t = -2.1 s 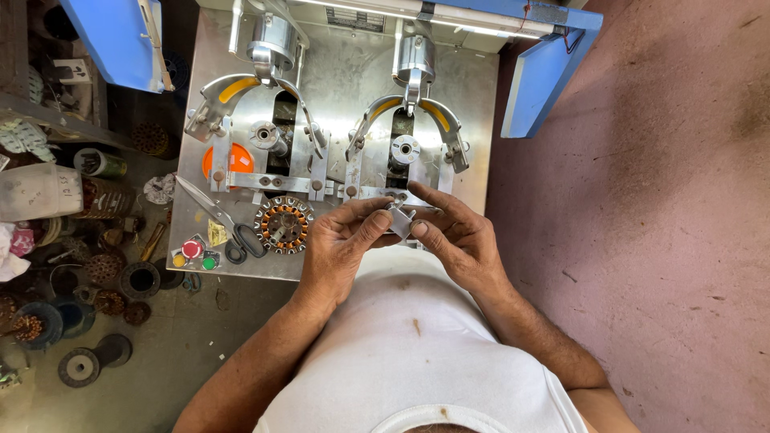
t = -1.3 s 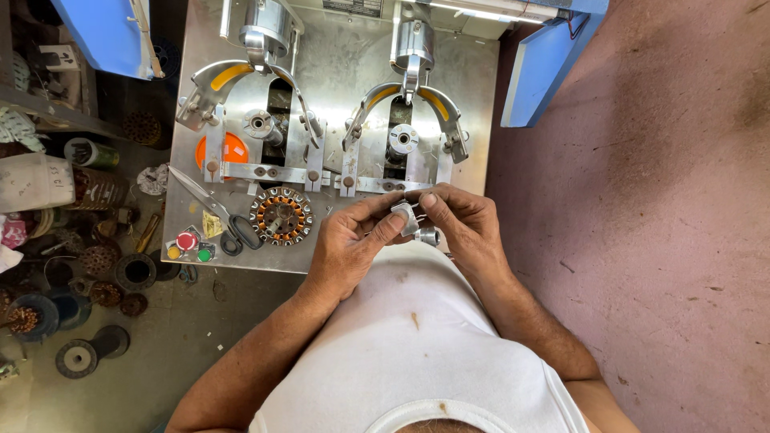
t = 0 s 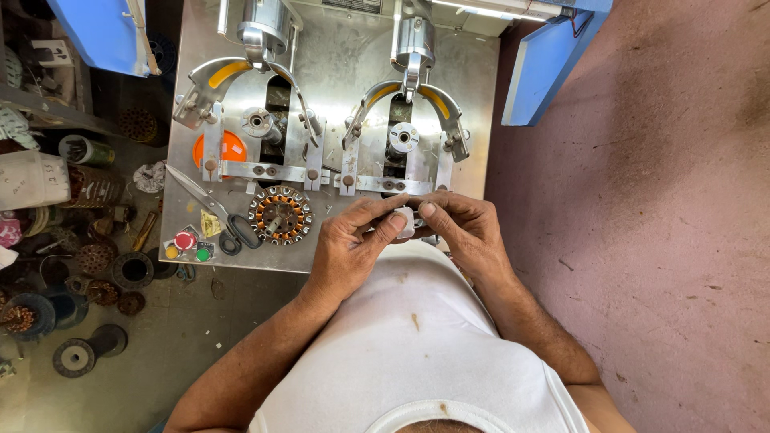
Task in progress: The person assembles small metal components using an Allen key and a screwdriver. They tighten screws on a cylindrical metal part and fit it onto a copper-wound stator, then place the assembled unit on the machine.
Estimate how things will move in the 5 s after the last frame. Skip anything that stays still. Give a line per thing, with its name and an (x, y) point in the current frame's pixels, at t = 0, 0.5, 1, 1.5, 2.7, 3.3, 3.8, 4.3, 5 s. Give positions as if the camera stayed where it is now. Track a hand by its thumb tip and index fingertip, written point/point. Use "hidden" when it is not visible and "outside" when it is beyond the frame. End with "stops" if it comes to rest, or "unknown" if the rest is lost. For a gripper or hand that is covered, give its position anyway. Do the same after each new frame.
small steel block assembly: (405, 221) (403, 222) (400, 207) (396, 220) (385, 215) (383, 218) (384, 216) (381, 214) (350, 192)
left hand: (401, 223)/(408, 200) (400, 222)/(405, 202) (395, 224)/(395, 193) (374, 216)/(390, 194) (372, 222)/(380, 196) (388, 237)/(384, 199) (387, 240)/(381, 202) (382, 240)/(381, 197) (345, 200)/(346, 180)
right hand: (426, 211)/(413, 204) (412, 214)/(408, 210) (416, 204)/(409, 205) (409, 246)/(409, 201) (398, 232)/(397, 196) (393, 233)/(393, 196) (387, 243)/(395, 198) (385, 241)/(395, 200) (404, 139)/(410, 107)

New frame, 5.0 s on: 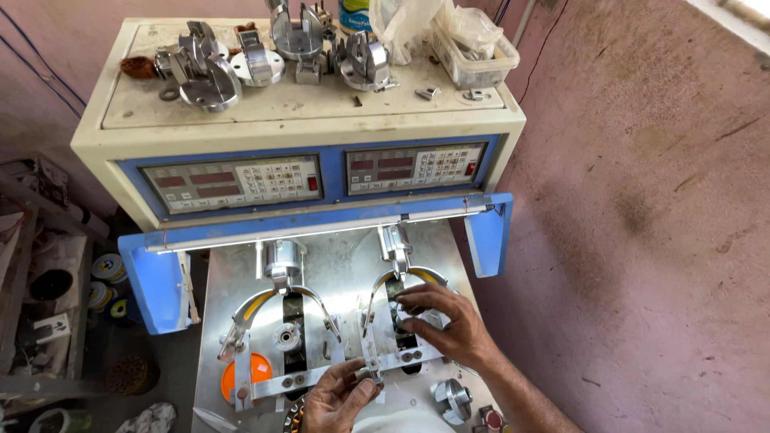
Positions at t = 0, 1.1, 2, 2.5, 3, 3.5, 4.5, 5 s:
small steel block assembly: (368, 376) (364, 364) (358, 354) (373, 366) (396, 394) (398, 402) (413, 410) (417, 412)
small flat metal clamp piece: (473, 95) (473, 95) (432, 112) (423, 363) (416, 400) (414, 399) (414, 395) (415, 393)
left hand: (366, 386)/(362, 366) (365, 369)/(359, 351) (356, 363)/(354, 339) (365, 370)/(369, 350) (367, 392)/(390, 384) (374, 401)/(388, 390) (396, 409)/(406, 397) (399, 414)/(408, 401)
right hand: (402, 326)/(399, 303) (435, 90)/(437, 63) (435, 110)/(441, 77) (434, 352)/(429, 325) (421, 396)/(413, 375) (418, 395)/(411, 378) (421, 432)/(416, 386) outside/(419, 388)

